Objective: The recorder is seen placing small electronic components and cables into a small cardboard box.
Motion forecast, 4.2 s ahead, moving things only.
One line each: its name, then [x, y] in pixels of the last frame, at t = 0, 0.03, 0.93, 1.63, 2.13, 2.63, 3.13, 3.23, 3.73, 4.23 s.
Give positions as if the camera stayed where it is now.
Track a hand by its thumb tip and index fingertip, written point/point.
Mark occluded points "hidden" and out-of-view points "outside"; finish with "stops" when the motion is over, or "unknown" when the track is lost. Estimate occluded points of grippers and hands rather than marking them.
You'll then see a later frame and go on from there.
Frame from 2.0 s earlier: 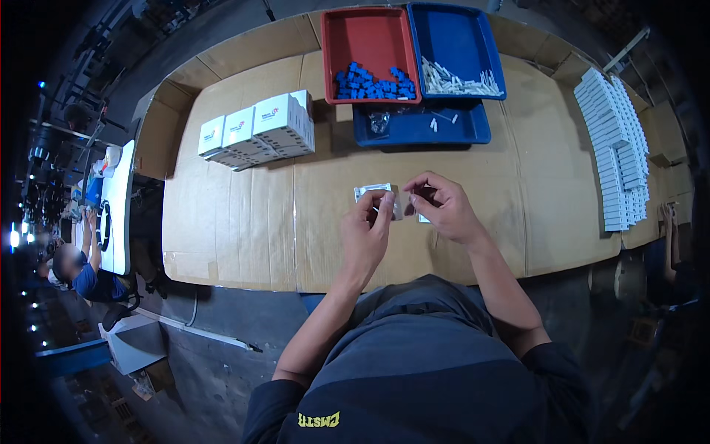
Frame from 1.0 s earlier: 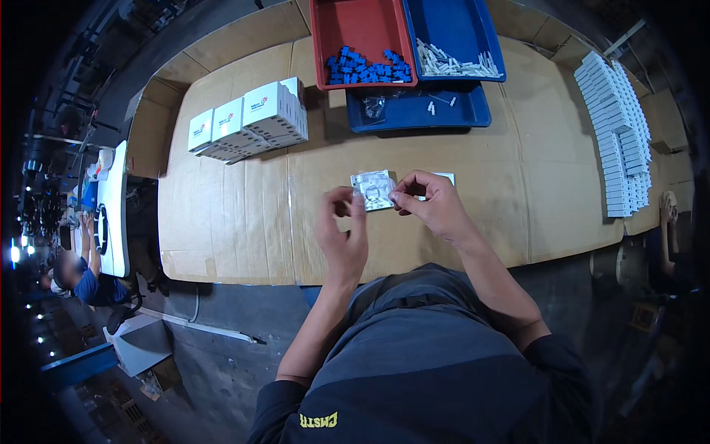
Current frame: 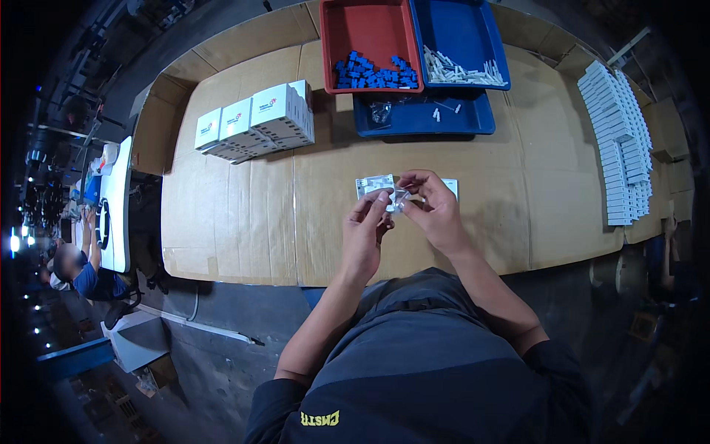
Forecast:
small clear plastic bag: [398, 201] [400, 201] [399, 203] [395, 224] [397, 229] [396, 235] [397, 231] [396, 231] [396, 227] [405, 231]
small metal screw: hidden hidden hidden hidden hidden hidden hidden hidden [428, 116] [401, 218]
left hand: [381, 197]/[389, 192] [382, 197]/[389, 192] [396, 222]/[396, 193] [388, 204]/[412, 213] [388, 207]/[413, 221] [388, 215]/[410, 230] [388, 214]/[411, 227] [389, 211]/[412, 226] [385, 208]/[410, 223] [393, 214]/[412, 224]
right hand: [401, 198]/[401, 187] [402, 198]/[401, 187] [403, 203]/[399, 199] [412, 187]/[393, 202] [413, 173]/[401, 179] [453, 69]/[453, 69] [451, 70]/[450, 68] [452, 70]/[452, 67] [429, 125]/[431, 122] [405, 218]/[404, 218]

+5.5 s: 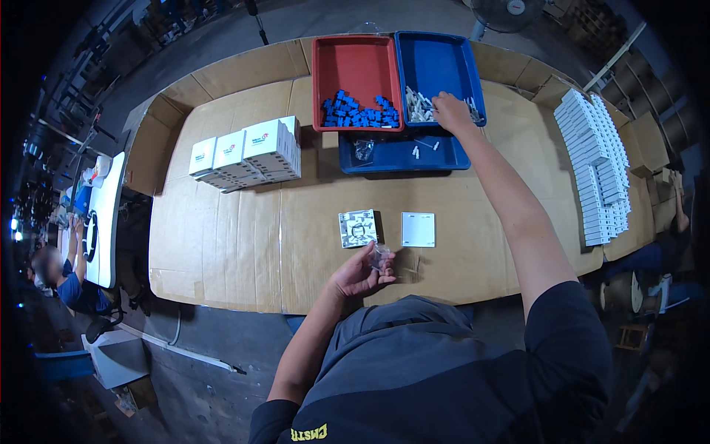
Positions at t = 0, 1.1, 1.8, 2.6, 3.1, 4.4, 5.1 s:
white wall plug: hidden hidden hidden hidden [409, 218] [373, 269] hidden
right hand: [436, 110]/[437, 107] [389, 257]/[386, 252] [396, 221]/[392, 224] [438, 109]/[438, 109] [409, 219]/[409, 216] [409, 174]/[407, 177] [443, 100]/[440, 97]

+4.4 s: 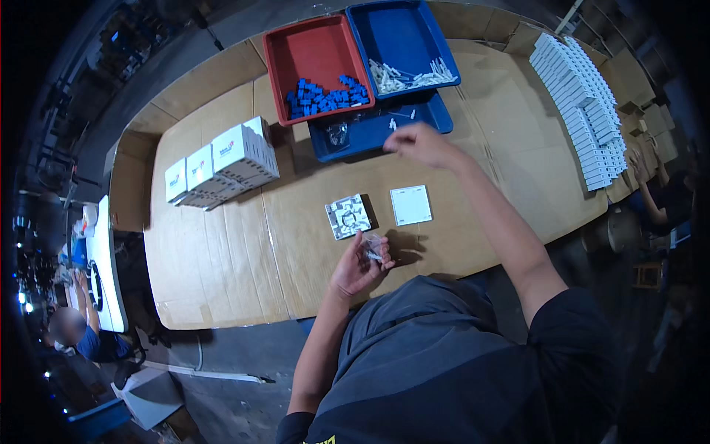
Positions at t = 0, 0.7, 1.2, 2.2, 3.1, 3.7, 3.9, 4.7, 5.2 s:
small clear plastic bag: [373, 249] [376, 246] [381, 243] [379, 249] [360, 211] [362, 224] [356, 228] [376, 231] [386, 235]
thin translucent sleeve: hidden hidden hidden hidden [384, 171] [362, 218] hidden hidden hidden
small metal screw: hidden [411, 63] [376, 226] hidden hidden hidden hidden hidden hidden
left hand: [357, 232]/[384, 240] [356, 228]/[388, 236] [363, 230]/[390, 233] [365, 237]/[390, 241] [336, 204]/[369, 192] [337, 212]/[364, 206] [341, 214]/[369, 206] [366, 232]/[367, 225] [372, 235]/[369, 229]
right hand: [392, 147]/[391, 151] [414, 64]/[410, 62] [380, 222]/[378, 217] [405, 96]/[403, 95] [405, 159]/[400, 155] [363, 218]/[360, 210] [369, 226]/[367, 219] [387, 227]/[380, 210] [396, 224]/[390, 219]

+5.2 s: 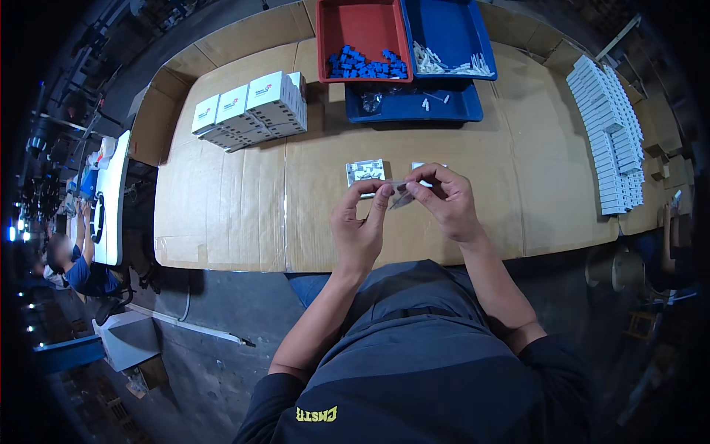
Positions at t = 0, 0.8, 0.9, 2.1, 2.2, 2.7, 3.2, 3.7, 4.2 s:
small clear plastic bag: [401, 194] [402, 199] [401, 200] [391, 197] [392, 196] [390, 196] [390, 197] [388, 191] [386, 192]
left hand: [387, 191]/[385, 186] [396, 196]/[394, 192] [396, 196]/[393, 191] [381, 197]/[380, 194] [381, 197]/[380, 192] [379, 201]/[379, 190] [383, 202]/[382, 184] [376, 201]/[375, 192] [372, 199]/[372, 192]
right hand: [412, 185]/[407, 179] [406, 190]/[403, 186] [405, 190]/[403, 187] [402, 198]/[400, 185] [403, 197]/[401, 184] [403, 200]/[400, 187] [401, 202]/[396, 188] stops

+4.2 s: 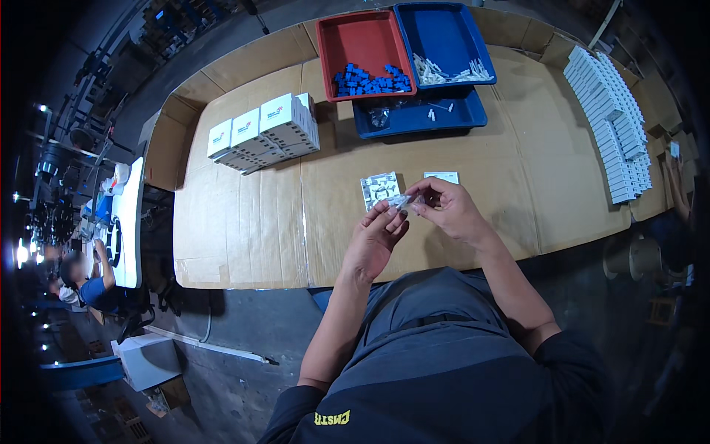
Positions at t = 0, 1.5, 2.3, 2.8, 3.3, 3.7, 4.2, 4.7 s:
small clear plastic bag: [402, 202] [396, 201] [379, 191] [376, 195] [376, 195] [370, 191] stops
left hand: [388, 210]/[388, 204] [393, 212]/[389, 196] [372, 197]/[371, 190] [370, 206]/[371, 195] [371, 218]/[372, 199] [374, 218]/[374, 199] [383, 218]/[364, 186] [383, 216]/[364, 186]
right hand: [416, 207]/[409, 194] [412, 204]/[405, 193] [395, 187]/[393, 183] [390, 191]/[390, 188] [395, 198]/[395, 197] [390, 180]/[389, 178] [357, 74]/[359, 66] [359, 67]/[360, 63]

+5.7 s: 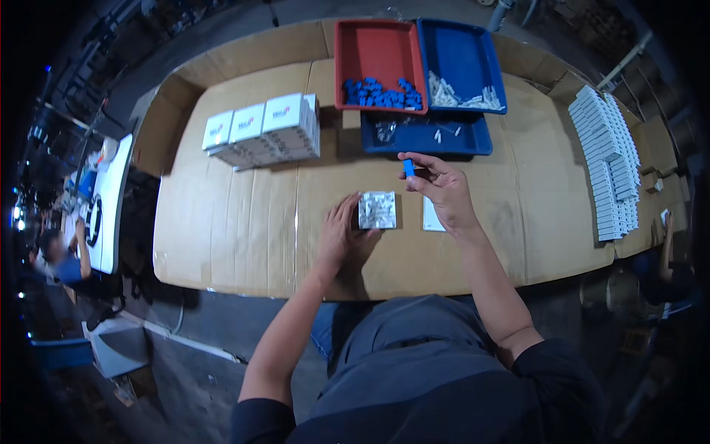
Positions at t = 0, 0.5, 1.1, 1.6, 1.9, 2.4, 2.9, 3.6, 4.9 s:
small clear plastic bag: [378, 211] [378, 211] [378, 211] [378, 211] [378, 211] [378, 211] [389, 225] [403, 245] [400, 249]
white square box base: [377, 210] [377, 210] [377, 210] [377, 210] [377, 210] [377, 210] [395, 227] [404, 247] [400, 250]
white square lid with logo: [438, 213] [438, 213] [438, 213] [443, 221] [446, 226] [449, 219] [463, 203] [419, 220] [400, 244]
blue plastic connector: [408, 168] [373, 194] [364, 198] [355, 192] [355, 192] [355, 192] [415, 215] [424, 254] hidden
left hand: [376, 231]/[359, 196] [379, 231]/[357, 195] [379, 230]/[359, 196] [377, 231]/[352, 192] [382, 228]/[349, 189] [385, 215]/[346, 192] [368, 235]/[382, 206] [364, 227]/[410, 224] [370, 230]/[406, 222]
right hand: [410, 180]/[406, 156] [378, 202]/[379, 192] [374, 206]/[370, 194] [407, 216]/[401, 186] [453, 243]/[450, 222] [449, 223]/[462, 197] [486, 195]/[452, 175] [439, 212]/[403, 201] [402, 242]/[386, 230]

